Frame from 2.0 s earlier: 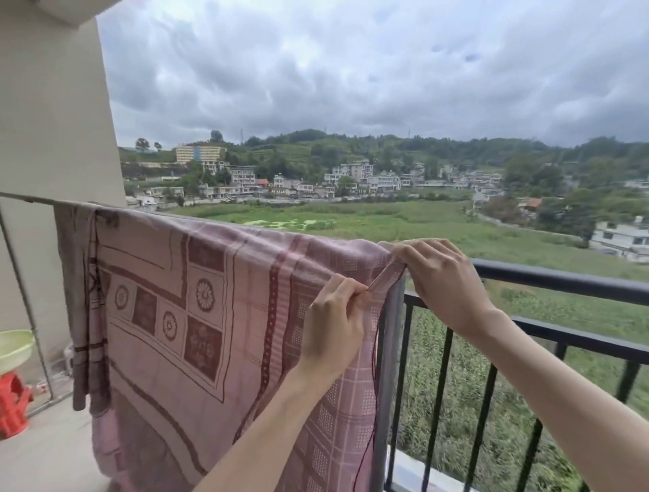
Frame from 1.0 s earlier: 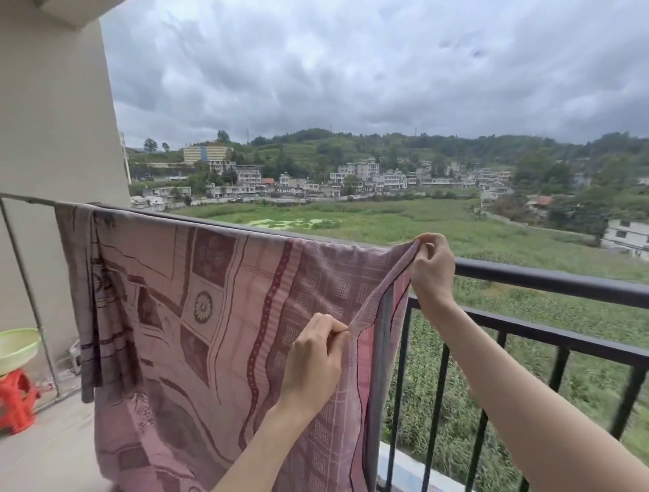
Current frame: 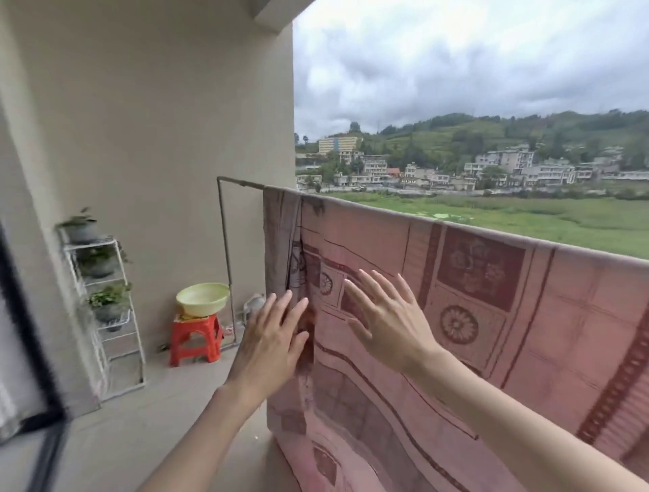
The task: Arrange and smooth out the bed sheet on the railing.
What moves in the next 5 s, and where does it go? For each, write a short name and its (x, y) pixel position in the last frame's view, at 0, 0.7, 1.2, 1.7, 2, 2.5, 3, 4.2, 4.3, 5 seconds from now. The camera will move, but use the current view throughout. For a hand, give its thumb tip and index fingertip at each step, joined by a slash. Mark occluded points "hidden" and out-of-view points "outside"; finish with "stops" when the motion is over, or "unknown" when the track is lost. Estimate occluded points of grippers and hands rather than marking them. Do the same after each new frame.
pink patterned bed sheet: (436, 335) (436, 335) (342, 286) (367, 294) (377, 289) (383, 270) (395, 272) (339, 251) (334, 249) (309, 247)
left hand: (304, 327)/(304, 291) (221, 242)/(224, 227) (246, 232)/(248, 222) (284, 202)/(286, 200) (296, 199)/(297, 198) (300, 190)/(302, 191) (347, 197)/(348, 196) (293, 185)/(294, 185) (281, 184)/(283, 184) (281, 187)/(284, 189)
right hand: (345, 316)/(344, 273) (252, 226)/(254, 208) (267, 217)/(273, 208) (290, 205)/(299, 205) (303, 201)/(314, 200) (337, 197)/(349, 206) (361, 193)/(367, 206) (324, 182)/(325, 197) (321, 184)/(323, 200) (299, 187)/(315, 191)

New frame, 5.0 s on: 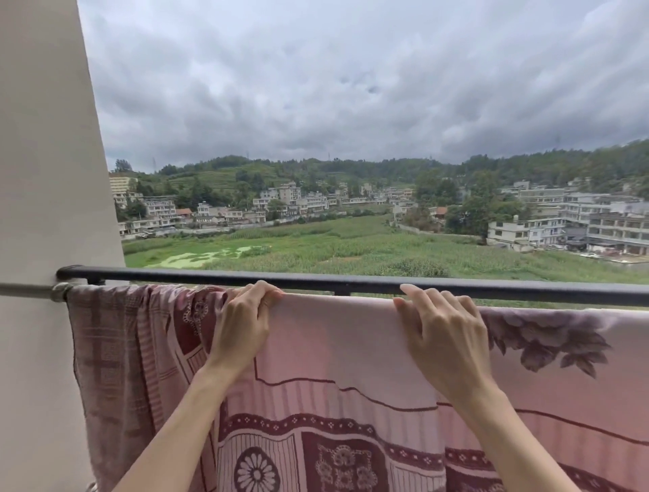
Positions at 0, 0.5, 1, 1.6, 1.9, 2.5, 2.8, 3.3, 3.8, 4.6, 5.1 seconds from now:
pink patterned bed sheet: (355, 396) (367, 395) (397, 387) (485, 385) (476, 389) (402, 366) (396, 354) (338, 334) (285, 338) (375, 354) (419, 357)
left hand: (273, 294)/(280, 298) (339, 295)/(331, 282) (267, 288)/(265, 285) (441, 311)/(420, 297) (401, 308)/(401, 290) (293, 306)/(290, 305) (312, 270)/(316, 280) (203, 243)/(208, 249) (169, 262)/(173, 266) (274, 268)/(275, 274) (289, 273)/(287, 268)
right hand: (400, 299)/(404, 292) (418, 297)/(426, 312) (444, 285)/(452, 303) (474, 334)/(474, 306) (432, 312)/(428, 291) (313, 303)/(318, 288) (337, 288)/(341, 280) (287, 277)/(294, 275) (251, 273)/(258, 275) (335, 285)/(335, 280) (377, 294)/(373, 292)

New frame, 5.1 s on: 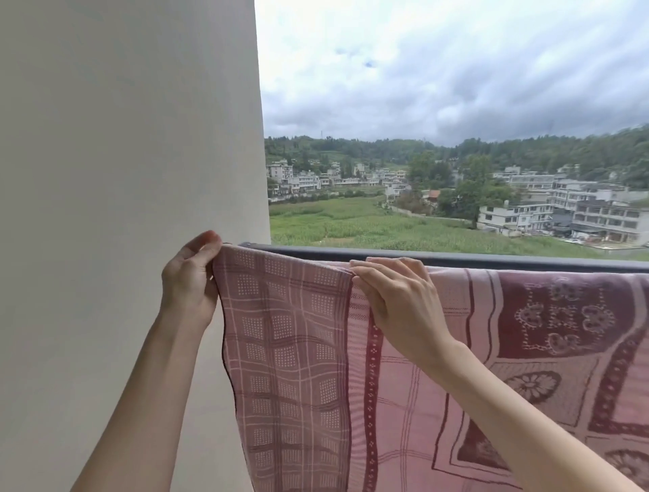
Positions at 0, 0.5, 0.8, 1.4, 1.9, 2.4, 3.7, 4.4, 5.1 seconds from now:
pink patterned bed sheet: (426, 385) (391, 372) (446, 379) (482, 401) (398, 392) (386, 488) outside outside outside
left hand: (221, 242)/(216, 233) (226, 227)/(224, 212) (254, 307)/(251, 298) (309, 429)/(308, 443) outside outside outside outside outside
right hand: (359, 278)/(353, 275) (325, 266)/(321, 262) (366, 321)/(357, 311) (440, 460)/(460, 443) outside outside outside outside outside

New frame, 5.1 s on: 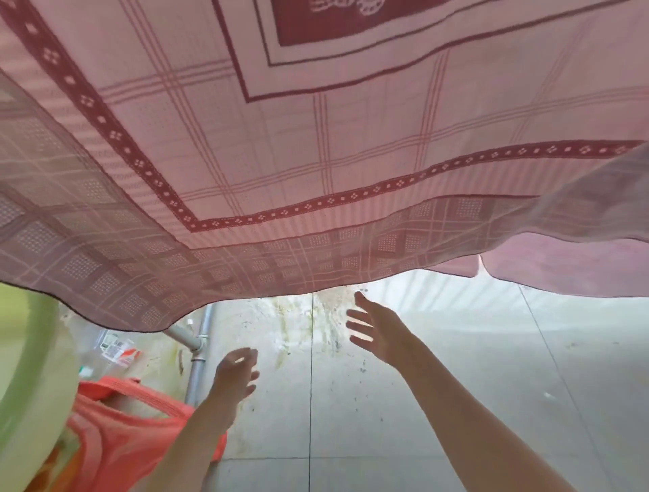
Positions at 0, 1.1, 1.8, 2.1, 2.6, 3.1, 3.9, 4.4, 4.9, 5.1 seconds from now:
pink patterned bed sheet: (324, 147) (324, 147) (324, 147) (546, 181) (568, 169) (559, 147) (592, 95) stops
left hand: (255, 353)/(254, 351) outside outside outside outside/(632, 253) (620, 223)/(622, 224) (617, 290)/(608, 294) outside outside outside
right hand: (350, 296)/(347, 304) outside outside outside outside outside outside outside outside outside

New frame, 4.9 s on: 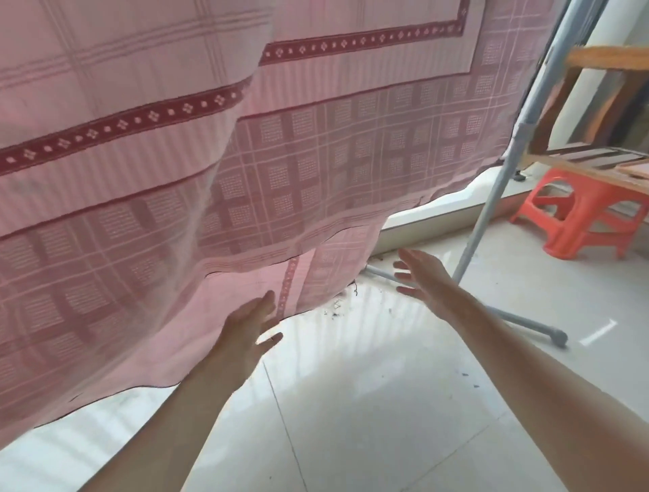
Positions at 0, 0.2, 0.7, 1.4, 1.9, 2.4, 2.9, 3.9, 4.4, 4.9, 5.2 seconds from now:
pink patterned bed sheet: (233, 162) (233, 162) (304, 171) (294, 187) (229, 189) (229, 189) (229, 189) hidden hidden hidden hidden
left hand: (276, 294)/(276, 297) (304, 239)/(305, 244) (261, 276)/(258, 274) (238, 303)/(232, 309) (282, 357)/(261, 347) (235, 255)/(230, 219) unknown
right hand: (396, 247)/(392, 253) (428, 203)/(407, 224) (410, 222)/(412, 222) (388, 267)/(390, 273) (369, 316)/(369, 319) (351, 215)/(353, 171) unknown

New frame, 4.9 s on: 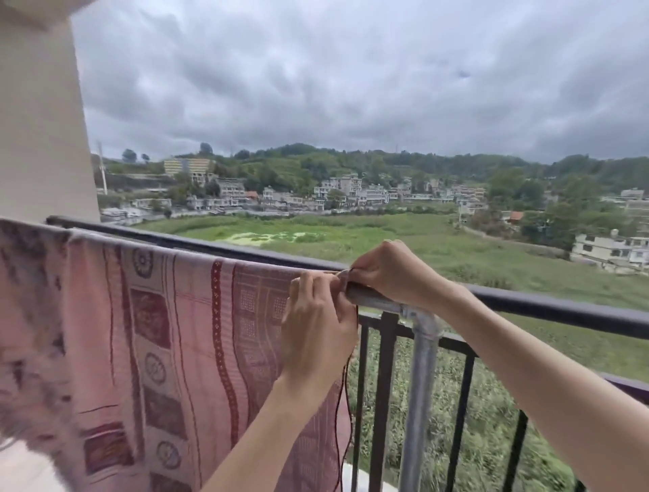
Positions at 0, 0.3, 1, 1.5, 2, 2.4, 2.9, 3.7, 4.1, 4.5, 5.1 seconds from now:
pink patterned bed sheet: (177, 355) (209, 357) (394, 404) (448, 433) (422, 428) (418, 432) (392, 426) (337, 419) (213, 345) stops
left hand: (345, 291)/(340, 286) (352, 272)/(346, 274) (425, 303)/(427, 308) (435, 332)/(444, 328) (444, 340)/(446, 338) (447, 340)/(458, 331) (450, 386)/(432, 377) outside outside outside outside
right hand: (344, 270)/(350, 282) (352, 262)/(354, 266) (423, 285)/(414, 282) (453, 287)/(443, 288) (447, 303)/(438, 302) (443, 328)/(437, 330) (431, 367)/(420, 359) outside outside outside outside

